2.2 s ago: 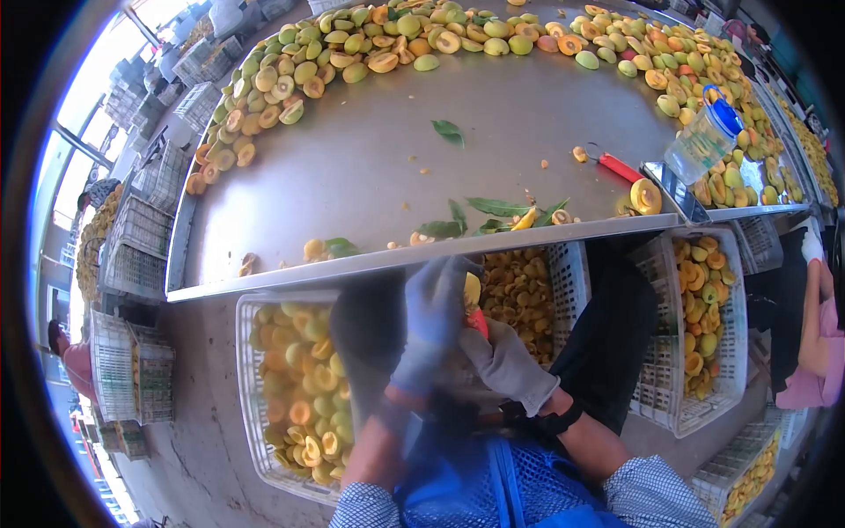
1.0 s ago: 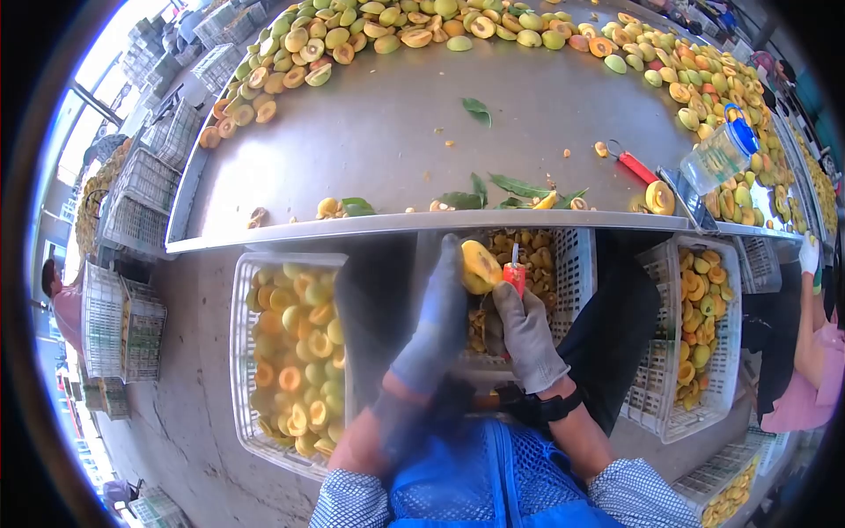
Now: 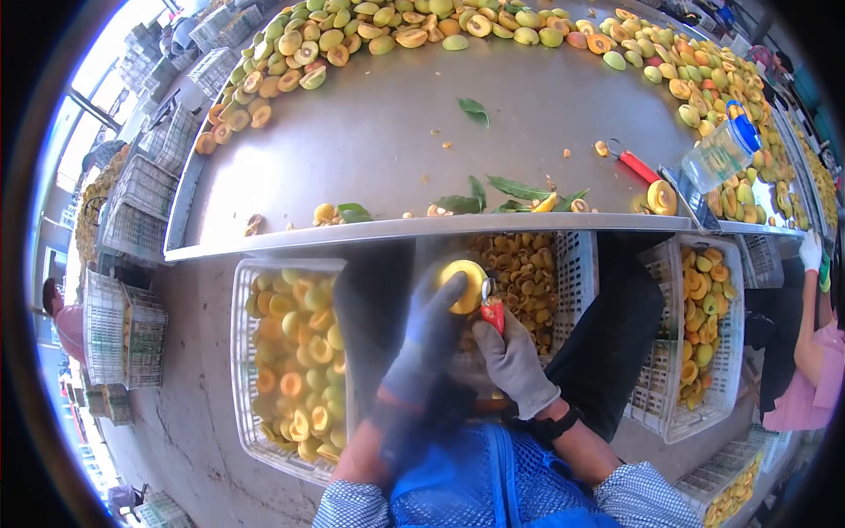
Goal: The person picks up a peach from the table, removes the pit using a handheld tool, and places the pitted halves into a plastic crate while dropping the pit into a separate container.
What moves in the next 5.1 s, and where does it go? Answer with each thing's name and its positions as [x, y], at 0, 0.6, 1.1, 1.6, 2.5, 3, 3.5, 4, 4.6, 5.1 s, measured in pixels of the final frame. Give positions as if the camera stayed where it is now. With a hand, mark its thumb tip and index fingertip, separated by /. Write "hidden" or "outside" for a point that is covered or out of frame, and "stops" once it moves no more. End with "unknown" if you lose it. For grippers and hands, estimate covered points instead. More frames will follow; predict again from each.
red-handled pitting tool: [491, 312] [484, 315] [479, 320] [482, 315] [476, 319] [476, 319] [485, 319] [474, 323] [463, 327] [476, 323]
yellow peach half: [462, 286] [474, 292] [476, 291] [481, 290] [466, 293] [472, 289] [471, 285] [469, 285] [468, 296] [447, 286]
left hand: [458, 274]/[458, 260] [463, 276]/[462, 274] [461, 269]/[474, 267] [474, 271]/[473, 266] [452, 269]/[472, 268] [474, 270]/[479, 270] [491, 278]/[489, 273] [494, 282]/[489, 272] [476, 275]/[489, 284] [404, 247]/[456, 256]
right hand: [480, 324]/[481, 320] [476, 325]/[465, 330] [473, 328]/[472, 314] [473, 323]/[472, 334] [465, 328]/[464, 319] [462, 327]/[463, 327] [466, 330]/[461, 336] [452, 334]/[446, 356] [474, 327]/[465, 364] [465, 345]/[469, 363]

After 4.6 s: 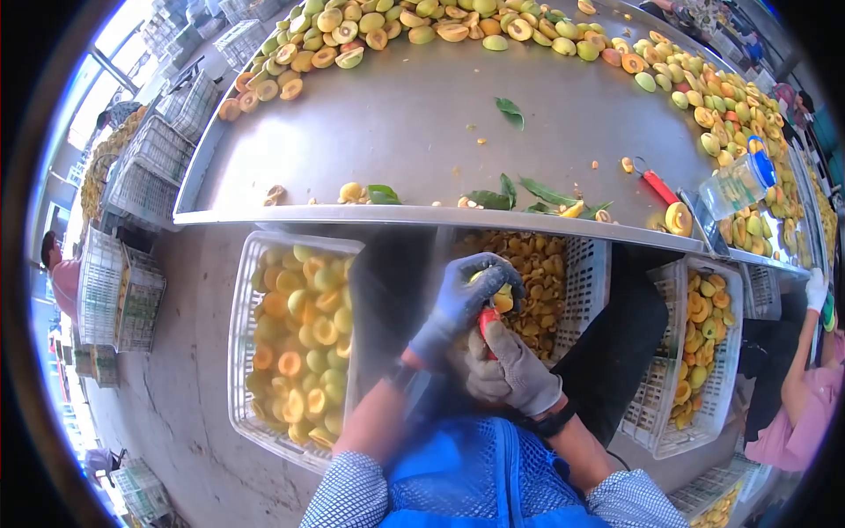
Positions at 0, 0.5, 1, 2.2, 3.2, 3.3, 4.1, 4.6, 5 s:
red-handled pitting tool: [487, 319] [499, 317] [495, 314] [514, 239] [494, 311] [496, 309] [492, 304] [484, 314] [485, 311]
yellow peach half: [494, 290] [474, 278] hidden hidden hidden hidden hidden hidden hidden
yellow-green peach half: [350, 58] [350, 58] [350, 58] [435, 170] [481, 286] [483, 283] [476, 277] [481, 287] [485, 285]
left hand: [506, 270]/[515, 281] [436, 234]/[484, 250] [296, 253]/[283, 254] [428, 204]/[423, 155] [455, 253]/[483, 266] [464, 253]/[485, 267] [461, 270]/[475, 261] [475, 254]/[485, 273] [486, 265]/[499, 274]
right hand: [498, 320]/[485, 357] [487, 338]/[486, 357] [487, 337]/[498, 337] [504, 254]/[484, 268] [483, 326]/[502, 318] [484, 325]/[501, 317] [481, 314]/[477, 311] [474, 323]/[471, 315] [485, 316]/[459, 326]

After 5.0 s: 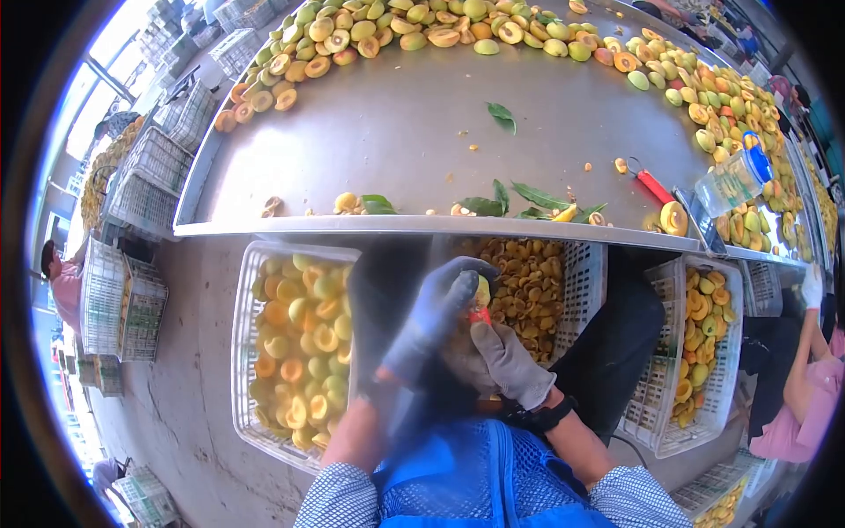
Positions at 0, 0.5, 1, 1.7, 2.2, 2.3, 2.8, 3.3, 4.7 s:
yellow-orange peach half: [285, 100] [285, 100] [285, 100] [285, 100] [285, 100] [285, 100] [285, 100] [305, 100] [474, 293]
left hand: [478, 272]/[492, 280] [489, 281]/[495, 289] [487, 270]/[497, 283] [465, 258]/[498, 283] [304, 273]/[296, 266] [302, 227]/[292, 221] [280, 109]/[269, 114] [309, 100]/[296, 92] [462, 263]/[484, 276]
right hand: [479, 322]/[454, 332] [477, 325]/[466, 360] [472, 325]/[463, 358] [480, 332]/[474, 365] [484, 336]/[483, 353] [478, 335]/[478, 352] [485, 336]/[492, 349] [484, 348]/[485, 337] [465, 330]/[463, 330]

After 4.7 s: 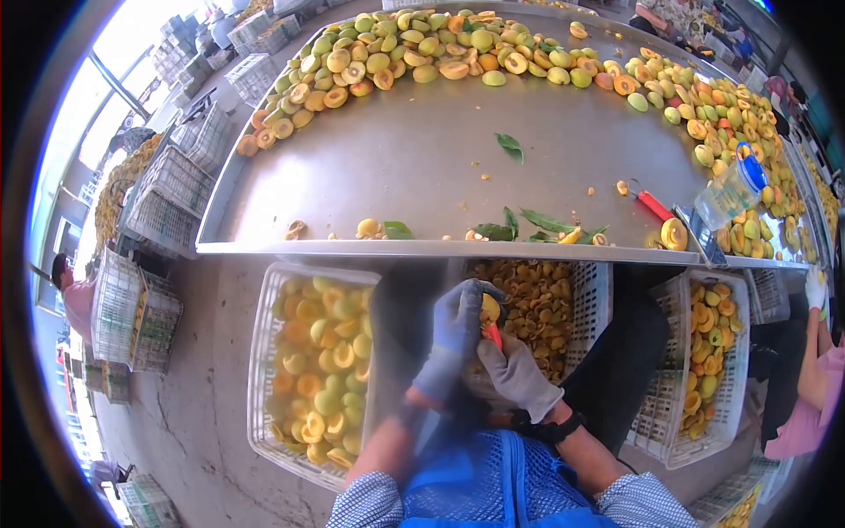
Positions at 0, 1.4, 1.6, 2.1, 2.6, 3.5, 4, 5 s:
red-handled pitting tool: [492, 334] [507, 339] [509, 341] [625, 223] [550, 197] [607, 214] [608, 210] [602, 237]
bunch of leaves and peach scraps: [532, 228] [532, 228] [532, 228] [535, 233] [548, 240] [506, 322] stops
left hand: [476, 283]/[496, 295] [287, 258]/[281, 256] [313, 213]/[297, 216] [467, 229]/[454, 214] [544, 225]/[542, 215] [461, 219]/[453, 215] [465, 221]/[453, 217] [470, 240]/[463, 227]
right hand: [479, 344]/[477, 345] [500, 348]/[502, 356] [503, 352]/[505, 350] [615, 238]/[627, 224] [551, 208]/[555, 212] [603, 225]/[612, 212] [606, 222]/[615, 209] [612, 214]/[620, 210]

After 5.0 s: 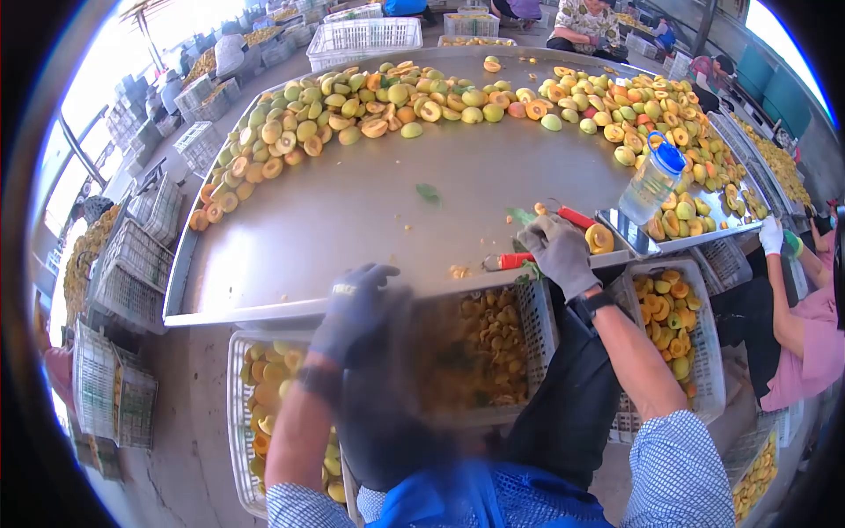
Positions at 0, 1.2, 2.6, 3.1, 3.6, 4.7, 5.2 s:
heap of peach halves: [326, 108] [326, 108] [326, 108] [307, 116] [319, 130] [327, 142] [334, 138]
left hand: [397, 287]/[390, 276] [388, 306]/[391, 292] [266, 122]/[258, 123] [261, 101]/[251, 106] [279, 101]/[268, 110] [229, 153]/[222, 151] [296, 155]/[290, 155]
right hand: [527, 236]/[536, 230] [496, 271]/[492, 267] [409, 86]/[415, 90] [339, 63]/[349, 61] [331, 85]/[337, 85] [383, 77]/[385, 72] [386, 107]/[392, 111]

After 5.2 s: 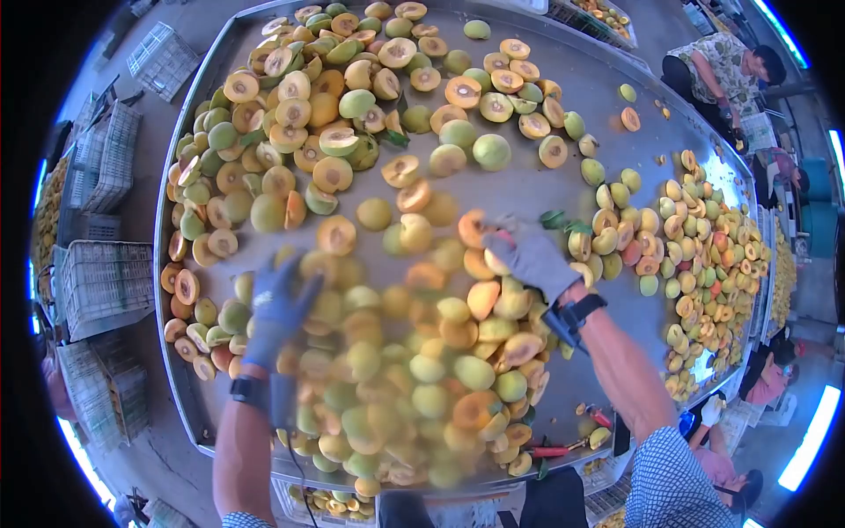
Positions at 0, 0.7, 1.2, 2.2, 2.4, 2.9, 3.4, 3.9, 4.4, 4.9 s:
red-handled pitting tool: [548, 451] [548, 451] [548, 451] [548, 451] [548, 451] [548, 451] [548, 451] [548, 451] [542, 452] [570, 469]
heap of peach halves: [409, 363] [374, 374] [380, 367] [301, 385] [329, 395] [403, 447] [470, 460] [500, 474] [470, 520] [470, 520]
orange peach half: hidden hidden hidden [209, 286] [244, 300] [355, 417] [332, 389] [410, 485] outside [476, 519]
left hand: [312, 280]/[297, 258] [279, 173]/[258, 148] [342, 253]/[338, 231] [216, 285]/[199, 280] [265, 304]/[251, 295] [362, 419]/[354, 403] [348, 394]/[336, 371] [409, 491]/[384, 492] outside/[462, 527] [485, 523]/[487, 508]
right hand: [489, 240]/[490, 224] [446, 159]/[460, 135] [394, 238]/[397, 223] [283, 263]/[287, 230] [267, 300]/[280, 282] [376, 434]/[372, 397] [483, 462]/[484, 447] [519, 466]/[526, 451] [549, 464]/[557, 453] [562, 481]/[571, 474]

